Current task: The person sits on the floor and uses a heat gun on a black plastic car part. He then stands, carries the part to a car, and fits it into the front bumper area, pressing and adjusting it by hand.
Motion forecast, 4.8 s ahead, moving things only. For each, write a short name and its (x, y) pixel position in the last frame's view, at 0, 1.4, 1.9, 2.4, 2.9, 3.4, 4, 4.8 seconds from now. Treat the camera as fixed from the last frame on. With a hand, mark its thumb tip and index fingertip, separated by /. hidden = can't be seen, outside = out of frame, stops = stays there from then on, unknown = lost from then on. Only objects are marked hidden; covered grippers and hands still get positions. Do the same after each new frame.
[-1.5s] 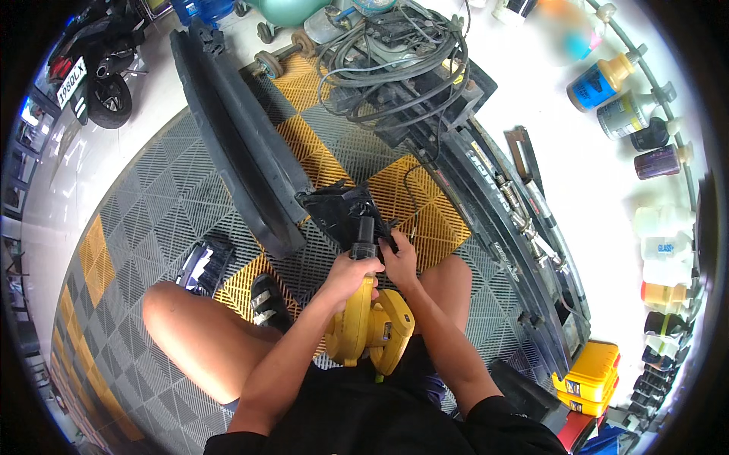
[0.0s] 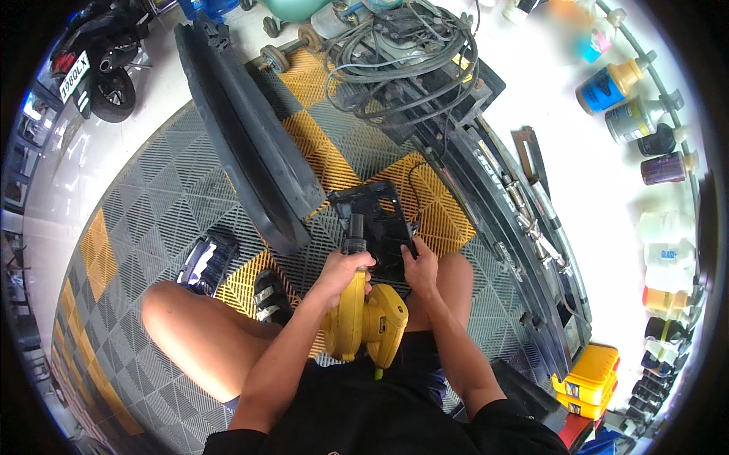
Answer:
black plastic fog light bezel: (377, 223) (350, 223) (374, 187) (366, 183) (354, 178) (358, 173) (354, 173) (367, 193)
left hand: (373, 260)/(365, 263) (375, 264)/(368, 264) (378, 263)/(370, 263) (388, 263)/(380, 263) (390, 261)/(381, 261) (389, 259)/(381, 260) (390, 257)/(382, 262) (383, 256)/(375, 261)
right hand: (404, 246)/(409, 241) (395, 236)/(399, 225) (407, 207)/(410, 199) (400, 206)/(403, 199) (392, 201)/(395, 194) (397, 201)/(396, 194) (385, 200)/(387, 191) (403, 215)/(409, 211)

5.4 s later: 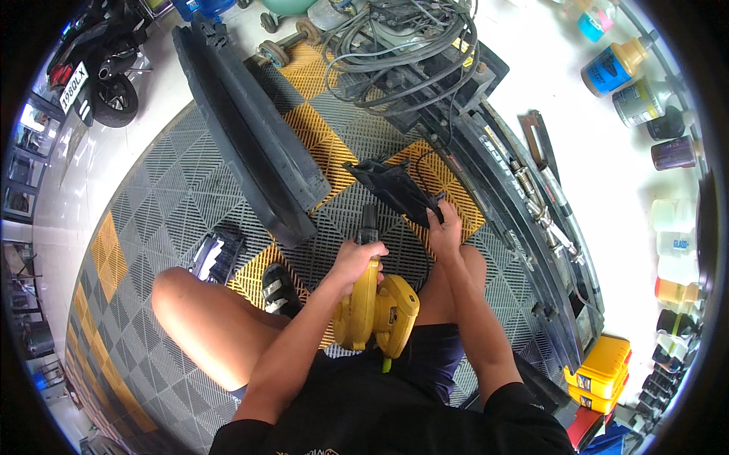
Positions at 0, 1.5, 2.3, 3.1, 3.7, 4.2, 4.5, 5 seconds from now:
yellow handheld blower: (371, 304) (366, 320) stops
black plastic fog light bezel: (395, 190) (344, 161) (350, 139) (343, 158) (351, 167) (373, 169) (366, 178) (384, 191)
left hand: (385, 250)/(378, 251) (375, 263)/(363, 261) (372, 261)/(361, 260) (383, 264)/(374, 260) (387, 262)/(378, 258) (388, 263)/(380, 258) (385, 262)/(381, 252) (379, 263)/(370, 261)
right hand: (429, 211)/(433, 205) (349, 183)/(343, 192) (355, 168)/(345, 177) (355, 186)/(343, 198) (361, 196)/(352, 202) (373, 199)/(362, 207) (379, 210)/(366, 218) (398, 216)/(389, 216)

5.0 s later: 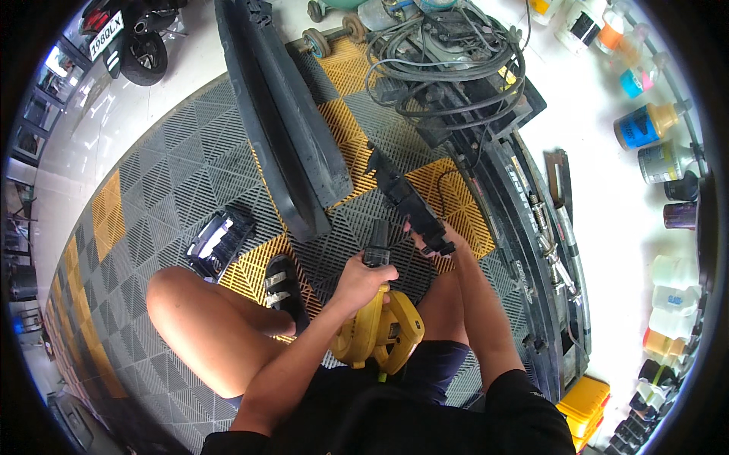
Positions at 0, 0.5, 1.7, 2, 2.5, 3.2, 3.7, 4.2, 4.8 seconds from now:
black plastic fog light bezel: (408, 201) (404, 202) (407, 246) (421, 225) (418, 230) (425, 214) (422, 215) (425, 183) (408, 151)
right hand: (417, 229)/(407, 227) (424, 211)/(416, 220) (420, 277)/(408, 262) (426, 263)/(408, 257) (423, 265)/(410, 255) (422, 246)/(399, 257) (413, 254)/(396, 256) (408, 219)/(399, 220) (395, 177)/(381, 182)

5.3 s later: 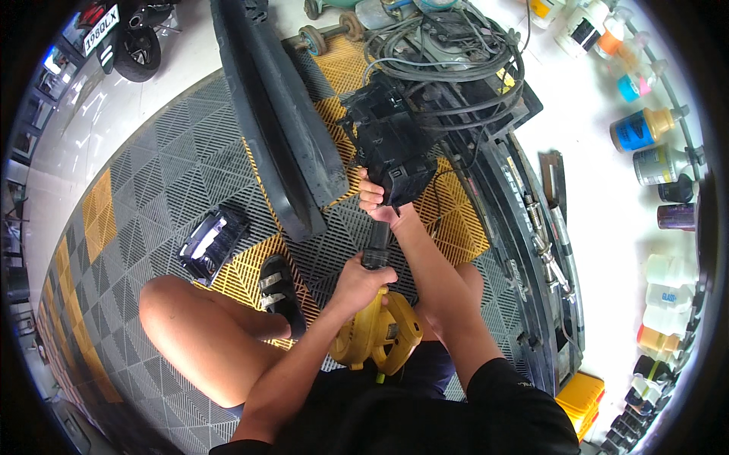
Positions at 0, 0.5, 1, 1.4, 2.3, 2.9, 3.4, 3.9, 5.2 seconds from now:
black plastic fog light bezel: (387, 140) (364, 159) (367, 176) (363, 191) (431, 197) (444, 211) (453, 231) (437, 224) (359, 157)
left hand: (396, 274)/(385, 269) (406, 274)/(396, 267) (412, 277)/(402, 272) (410, 280)/(402, 267) (395, 271)/(389, 266) (394, 270)/(386, 267) (394, 272)/(384, 266) (401, 275)/(391, 269) (387, 275)/(376, 273)
right hand: (386, 165)/(366, 172) (369, 195)/(348, 201) (372, 217)/(358, 219) (375, 221)/(362, 226) (417, 241)/(411, 242) (442, 250)/(426, 264) (463, 252)/(440, 285) (450, 241)/(428, 271) (393, 171)/(399, 171)

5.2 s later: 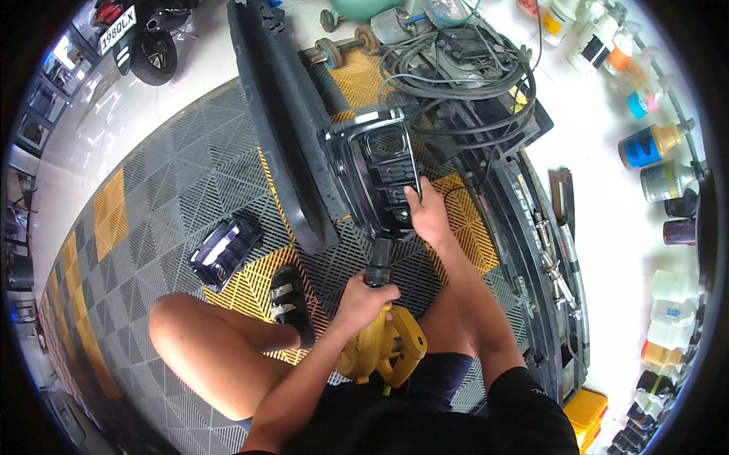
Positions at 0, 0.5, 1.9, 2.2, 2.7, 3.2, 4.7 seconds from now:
yellow handheld blower: (382, 337) (389, 333) (400, 335) (397, 333) (391, 334) (387, 335) (394, 324)
black plastic fog light bezel: (374, 173) (352, 153) (411, 208) (420, 207) (409, 201) (461, 193) (417, 324)
left hand: (398, 291)/(387, 288) (405, 290)/(395, 284) (398, 290)/(387, 285) (401, 290)/(389, 286) (401, 291)/(391, 286) (394, 288)/(384, 285) (398, 263)/(397, 264)
right hand: (407, 188)/(413, 188) (383, 174)/(389, 164) (441, 234)/(445, 232) (449, 232)/(450, 233) (442, 226)/(445, 230) (479, 227)/(479, 220) (432, 347)/(421, 330)

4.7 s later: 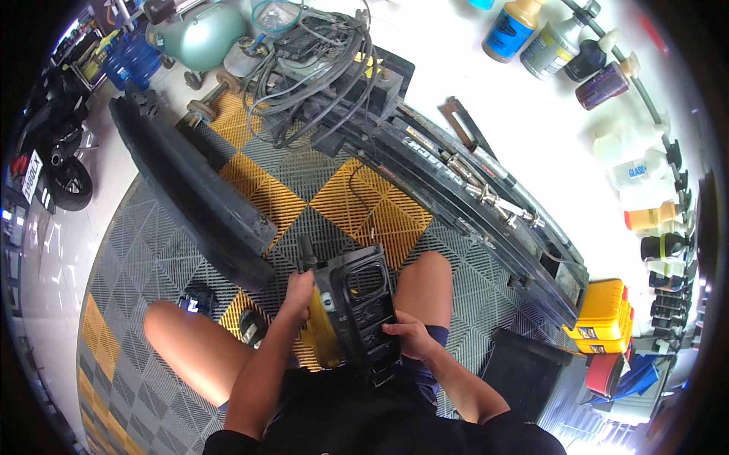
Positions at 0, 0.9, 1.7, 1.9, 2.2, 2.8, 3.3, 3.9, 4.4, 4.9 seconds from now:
yellow handheld blower: (319, 324) (355, 222) (317, 237) (317, 237) (317, 237) (317, 237) hidden hidden hidden hidden
black plastic fog light bezel: (360, 312) (445, 264) (358, 236) (334, 213) (275, 210) (69, 211) (24, 235) hidden hidden hidden
black plastic fog light bezel: (196, 300) (196, 300) (196, 300) (196, 300) (200, 323) hidden hidden hidden hidden hidden
left hand: (319, 266)/(322, 268) (330, 191)/(332, 196) (236, 324)/(233, 332) (180, 314)/(168, 309) (202, 328)/(194, 320) (69, 405)/(68, 402) unknown
right hand: (384, 326)/(369, 315) (441, 294)/(434, 270) (373, 261)/(364, 248) (349, 232)/(341, 220) (290, 214)/(287, 208) (58, 207)/(71, 199) (19, 230)/(26, 226) unknown

